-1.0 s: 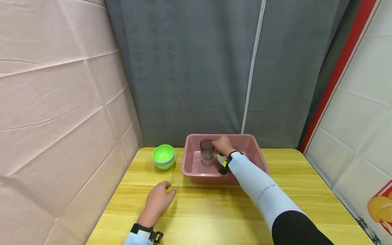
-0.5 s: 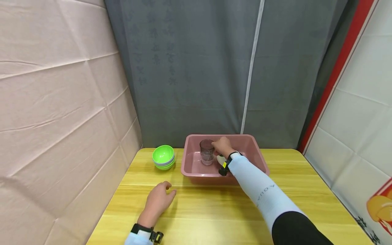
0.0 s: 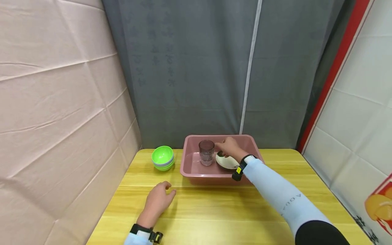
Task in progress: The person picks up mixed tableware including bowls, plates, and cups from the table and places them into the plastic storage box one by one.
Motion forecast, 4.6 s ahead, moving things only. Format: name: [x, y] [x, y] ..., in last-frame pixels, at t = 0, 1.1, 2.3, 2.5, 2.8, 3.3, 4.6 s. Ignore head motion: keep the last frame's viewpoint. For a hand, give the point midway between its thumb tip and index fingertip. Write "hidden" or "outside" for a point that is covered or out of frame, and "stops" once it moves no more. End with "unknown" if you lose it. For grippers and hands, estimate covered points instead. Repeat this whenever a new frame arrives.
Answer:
left hand: [172, 190] [175, 186] [180, 191] [176, 187] [159, 169] [151, 155] [149, 151]
right hand: [219, 148] [257, 168] [259, 193] [259, 194] [258, 196] [258, 199] [257, 204]

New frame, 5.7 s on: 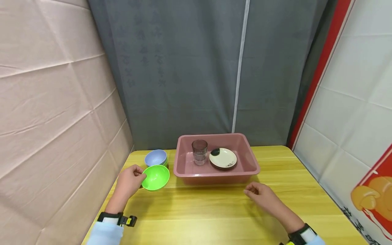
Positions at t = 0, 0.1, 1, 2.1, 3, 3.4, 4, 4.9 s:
green plastic bowl: [156, 178] [159, 181] [198, 198] [214, 198] [224, 191] [229, 174] [226, 154] [224, 153]
left hand: [142, 176] [145, 179] [185, 194] [201, 196] [192, 198] [181, 200] [176, 201] [176, 201]
right hand: [245, 193] [243, 193] [226, 196] [222, 197] [231, 188] [236, 169] [235, 152] [234, 153]

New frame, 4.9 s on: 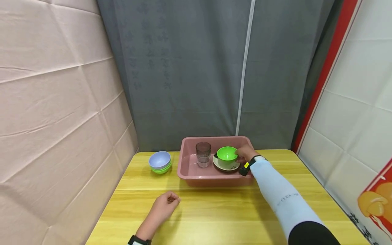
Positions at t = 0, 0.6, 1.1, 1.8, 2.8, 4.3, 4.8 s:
left hand: [179, 202] [178, 201] [179, 202] [179, 200] [183, 199] [152, 169] [148, 162]
right hand: [237, 155] [236, 157] [234, 158] [234, 158] [254, 178] [244, 205] [245, 207]

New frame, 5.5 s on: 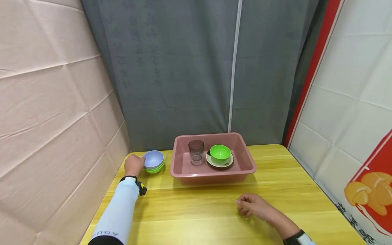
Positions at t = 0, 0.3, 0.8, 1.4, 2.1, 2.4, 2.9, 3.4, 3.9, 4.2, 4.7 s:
light blue plastic bowl: [153, 159] [153, 159] [150, 158] [150, 167] [174, 183] [188, 189] [204, 197] [209, 199] [217, 196] [222, 185] [224, 159]
left hand: [141, 163] [140, 161] [137, 161] [137, 169] [160, 182] [176, 186] [191, 194] [195, 196] [200, 195] [188, 197] [177, 198]
right hand: [238, 205] [238, 206] [238, 207] [236, 205] [229, 200] [222, 197] [215, 196] [218, 197] [225, 191] [230, 181] [233, 156]

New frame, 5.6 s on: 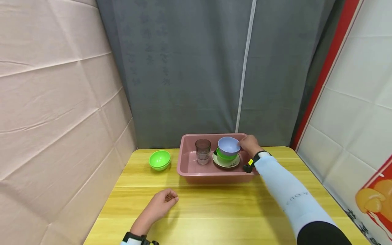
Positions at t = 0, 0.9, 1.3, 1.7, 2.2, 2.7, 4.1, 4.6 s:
left hand: [177, 200] [175, 201] [175, 202] [174, 201] [176, 200] [179, 197] [179, 194] [153, 166]
right hand: [239, 146] [239, 145] [238, 147] [238, 143] [242, 150] [254, 166] [251, 191] [250, 195]

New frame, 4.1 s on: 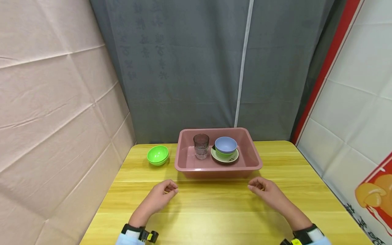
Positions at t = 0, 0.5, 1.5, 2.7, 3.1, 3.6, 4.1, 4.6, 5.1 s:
green plastic bowl: [158, 154] [158, 154] [158, 155] [154, 152] [152, 160] [157, 169] [176, 181] [199, 189] [207, 191]
left hand: [177, 190] [151, 162] [147, 158] [141, 155] [139, 162] [143, 171] [163, 179] [186, 186] [194, 187]
right hand: [249, 188] [248, 191] [248, 193] [249, 194] [248, 194] [248, 193] [244, 194] [232, 193] [224, 188]

